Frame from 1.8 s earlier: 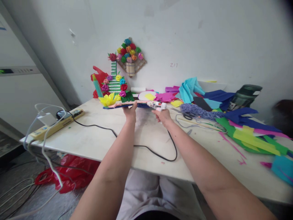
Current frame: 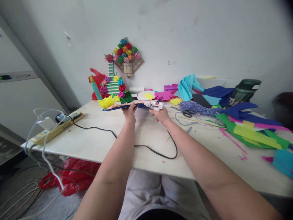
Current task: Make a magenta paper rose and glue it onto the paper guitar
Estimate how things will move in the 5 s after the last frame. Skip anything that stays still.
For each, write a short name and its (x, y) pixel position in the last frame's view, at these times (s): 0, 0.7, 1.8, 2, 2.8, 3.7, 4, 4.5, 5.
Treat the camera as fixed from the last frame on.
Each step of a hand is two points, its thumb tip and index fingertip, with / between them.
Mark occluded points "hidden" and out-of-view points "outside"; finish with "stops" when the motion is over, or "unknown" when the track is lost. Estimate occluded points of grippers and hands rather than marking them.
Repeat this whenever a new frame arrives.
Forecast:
green paper guitar with yellow flower and pink frets: (132, 104) (136, 104) (138, 103) stops

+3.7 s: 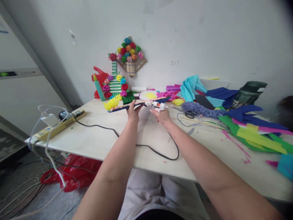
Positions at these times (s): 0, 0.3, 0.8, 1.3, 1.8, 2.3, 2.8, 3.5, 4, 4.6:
green paper guitar with yellow flower and pink frets: (141, 102) (141, 102) (142, 102) (141, 101) (141, 101) (143, 101) (144, 101) (147, 101) stops

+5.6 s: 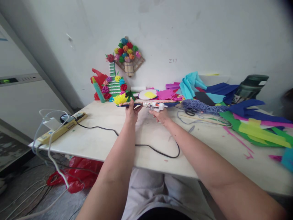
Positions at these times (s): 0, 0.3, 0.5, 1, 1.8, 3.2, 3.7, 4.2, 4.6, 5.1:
green paper guitar with yellow flower and pink frets: (149, 101) (149, 102) (149, 102) (148, 101) (148, 100) (151, 102) (153, 107) (155, 109) (153, 96) (142, 93)
white hot glue gun: (155, 106) (155, 106) (155, 106) (156, 105) (155, 106) (165, 101) (166, 101) (167, 99) (170, 97) (173, 107)
left hand: (132, 99)/(132, 98) (132, 98)/(132, 98) (132, 99)/(132, 98) (131, 99)/(131, 98) (134, 99)/(132, 97) (135, 103)/(141, 104) unknown
right hand: (149, 111)/(151, 112) (149, 111)/(151, 111) (149, 110)/(152, 112) (150, 111)/(152, 111) (149, 111)/(152, 112) (159, 104)/(161, 106) (158, 104)/(161, 106) (159, 101)/(162, 103) (162, 100)/(162, 103) (166, 107)/(166, 111)

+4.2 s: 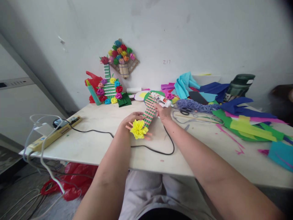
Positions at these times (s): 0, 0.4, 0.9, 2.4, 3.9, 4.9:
green paper guitar with yellow flower and pink frets: (150, 110) (147, 98) (137, 94) stops
white hot glue gun: (161, 100) (164, 98) (168, 107) (160, 104) stops
left hand: (147, 118)/(147, 116) (143, 111)/(144, 109) (139, 108)/(136, 105) stops
right hand: (154, 102)/(157, 104) (156, 101)/(157, 104) (160, 108)/(161, 112) (157, 111)/(162, 113) stops

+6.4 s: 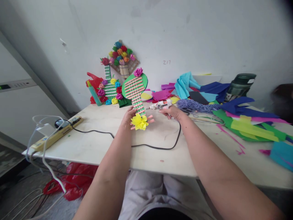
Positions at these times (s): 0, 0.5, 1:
green paper guitar with yellow flower and pink frets: (136, 96) (136, 96) (130, 95)

